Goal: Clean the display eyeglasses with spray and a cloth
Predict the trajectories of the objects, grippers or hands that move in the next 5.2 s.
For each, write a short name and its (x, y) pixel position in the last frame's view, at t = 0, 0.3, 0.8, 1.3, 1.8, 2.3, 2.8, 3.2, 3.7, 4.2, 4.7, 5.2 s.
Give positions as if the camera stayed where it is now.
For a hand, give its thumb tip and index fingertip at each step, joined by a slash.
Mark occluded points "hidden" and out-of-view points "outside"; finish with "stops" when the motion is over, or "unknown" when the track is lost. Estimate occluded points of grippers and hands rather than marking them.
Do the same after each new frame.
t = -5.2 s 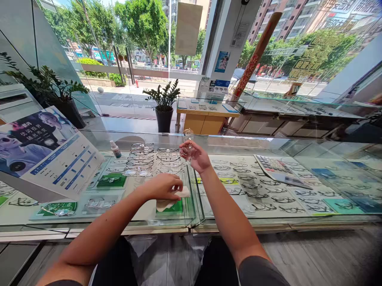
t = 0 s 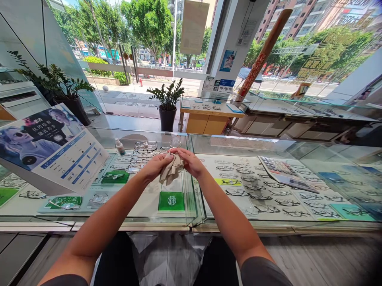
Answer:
thin metal-rimmed eyeglasses: (175, 151) (174, 148) (175, 149) (175, 148) (173, 150) (175, 150) (172, 153) (171, 154) stops
beige cleaning cloth: (171, 168) (170, 168) (171, 168) (173, 166) (171, 164) (172, 167) (168, 161) stops
left hand: (175, 156)/(175, 163) (178, 162)/(178, 157) (179, 161)/(179, 160) (181, 163)/(180, 159) (176, 153)/(173, 161) (175, 153)/(174, 163) (170, 149)/(174, 155) (171, 150)/(174, 156) (169, 148)/(169, 154) (169, 150)/(169, 152) (170, 151)/(169, 152) (170, 153)/(171, 151)
right hand: (177, 151)/(170, 152) (178, 150)/(171, 149) (178, 150)/(171, 151) (177, 151)/(171, 152) (173, 152)/(165, 152) (178, 149)/(174, 152) (175, 152)/(172, 156) (175, 152)/(172, 156) (173, 155)/(171, 161) (173, 155)/(172, 163) stops

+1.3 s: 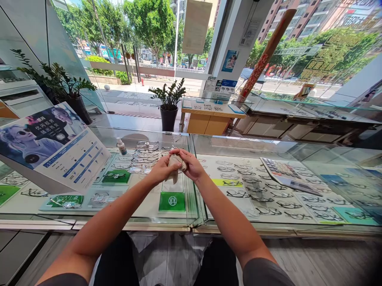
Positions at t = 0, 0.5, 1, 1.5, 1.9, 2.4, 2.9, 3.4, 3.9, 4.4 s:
thin metal-rimmed eyeglasses: (177, 149) (175, 150) (177, 151) (174, 153) (173, 154) (173, 154) (173, 157) stops
beige cleaning cloth: (175, 166) (173, 165) (174, 167) (170, 161) stops
left hand: (183, 164)/(182, 160) (178, 154)/(175, 161) (177, 153)/(176, 164) (172, 149)/(176, 156) (173, 150)/(175, 156) (171, 149)/(171, 155) (171, 150)/(171, 152) (172, 151)/(171, 153) (173, 154)/(173, 151) (176, 156)/(172, 156)
right hand: (179, 151)/(173, 152) (175, 152)/(167, 152) (180, 150)/(176, 152) (177, 153)/(174, 156) (177, 153)/(174, 156) (175, 155)/(173, 161) (176, 156)/(174, 163) (174, 158)/(174, 165) stops

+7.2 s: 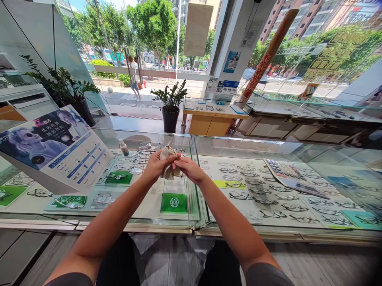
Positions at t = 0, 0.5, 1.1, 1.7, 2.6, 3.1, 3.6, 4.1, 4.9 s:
thin metal-rimmed eyeglasses: (171, 154) (172, 156) (170, 158) (182, 153) (194, 146) (184, 154) (185, 152) (189, 150) (189, 148)
beige cleaning cloth: (169, 163) (170, 163) (169, 165) (171, 159) (176, 161) (167, 165) (166, 171) (168, 168) (170, 163)
left hand: (178, 155)/(176, 157) (171, 148)/(175, 154) (170, 148)/(170, 159) (166, 142)/(171, 149) (168, 147)/(170, 148) (168, 155)/(167, 158) (173, 157)/(170, 163) (169, 148)/(167, 152) (167, 146)/(167, 148)
right hand: (173, 160)/(174, 169) (173, 160)/(175, 169) (173, 162)/(173, 169) (184, 149)/(181, 155) (195, 142)/(196, 149) (189, 149)/(188, 156) (190, 150)/(186, 156) (191, 147)/(188, 153) (194, 146)/(191, 152)

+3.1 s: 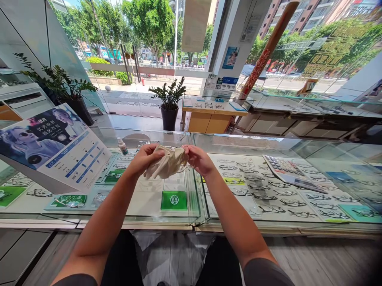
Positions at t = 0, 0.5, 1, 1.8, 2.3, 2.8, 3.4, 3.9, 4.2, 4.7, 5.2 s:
thin metal-rimmed eyeglasses: (183, 152) (184, 149) (187, 147) (188, 146) (187, 147) (182, 154) (182, 154) (186, 154) (182, 153) stops
beige cleaning cloth: (166, 163) (165, 169) (167, 165) (168, 161) (169, 161) (172, 165) (175, 167) (177, 164) (175, 170) (177, 165) (176, 167)
left hand: (167, 152)/(165, 156) (171, 154)/(169, 161) (167, 146)/(165, 150) (166, 144)/(166, 146) (168, 145)/(166, 149) (174, 151)/(167, 153) (180, 158)/(175, 158) (178, 156)/(177, 163) (180, 154)/(174, 159) (180, 158)/(179, 161) (181, 160)/(183, 157)
right hand: (188, 147)/(187, 154) (189, 147)/(185, 154) (189, 144)/(187, 150) (193, 143)/(190, 149) (192, 144)/(188, 151) (185, 145)/(181, 150) (184, 146)/(179, 151) (189, 143)/(184, 146) (187, 146)/(182, 151) (183, 148)/(178, 153) (181, 149)/(177, 154)

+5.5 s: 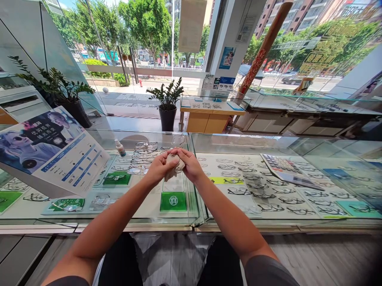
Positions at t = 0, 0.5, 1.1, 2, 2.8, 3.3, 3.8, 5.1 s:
thin metal-rimmed eyeglasses: (177, 153) (175, 155) (175, 158) (187, 128) (184, 121) (179, 119) stops
beige cleaning cloth: (173, 167) (173, 166) (168, 157) hidden (138, 128) (128, 127) (127, 128) (133, 130)
left hand: (180, 160)/(179, 153) (172, 152)/(174, 161) (164, 147)/(164, 150) (180, 137)/(172, 98) (181, 137)/(169, 103) (175, 134)/(158, 98) (171, 131)/(157, 101) (179, 136)/(163, 99)
right hand: (177, 150)/(172, 154) (175, 152)/(169, 153) (185, 145)/(181, 146) (192, 128)/(192, 142) (218, 123)/(217, 105) (199, 135)/(209, 104) (200, 132)/(208, 103) (198, 131)/(202, 109)

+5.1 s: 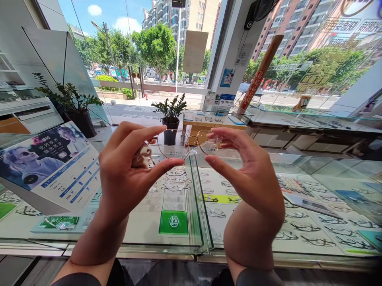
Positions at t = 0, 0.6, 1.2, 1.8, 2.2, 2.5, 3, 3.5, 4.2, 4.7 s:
thin metal-rimmed eyeglasses: (188, 144) (190, 143) (191, 143) (191, 145) (191, 145) (191, 140) (190, 133) stops
beige cleaning cloth: (141, 156) (139, 150) (141, 151) (147, 155) (148, 157) (146, 153) (145, 148) (143, 146) (142, 149) (143, 150)
left hand: (187, 163)/(172, 127) (176, 155)/(166, 129) (177, 155)/(168, 128) (186, 159)/(173, 130) (188, 158)/(173, 130) (185, 153)/(169, 123) (178, 145)/(159, 115) (174, 140)/(156, 111) (177, 146)/(156, 113) (180, 147)/(160, 113)
right hand: (204, 154)/(209, 132) (203, 158)/(217, 136) (203, 160)/(218, 136) (209, 155)/(215, 135) (207, 156)/(212, 135) (209, 151)/(220, 129) (205, 153)/(223, 122) (201, 153)/(230, 114) (228, 140)/(224, 116) (231, 136)/(224, 119)

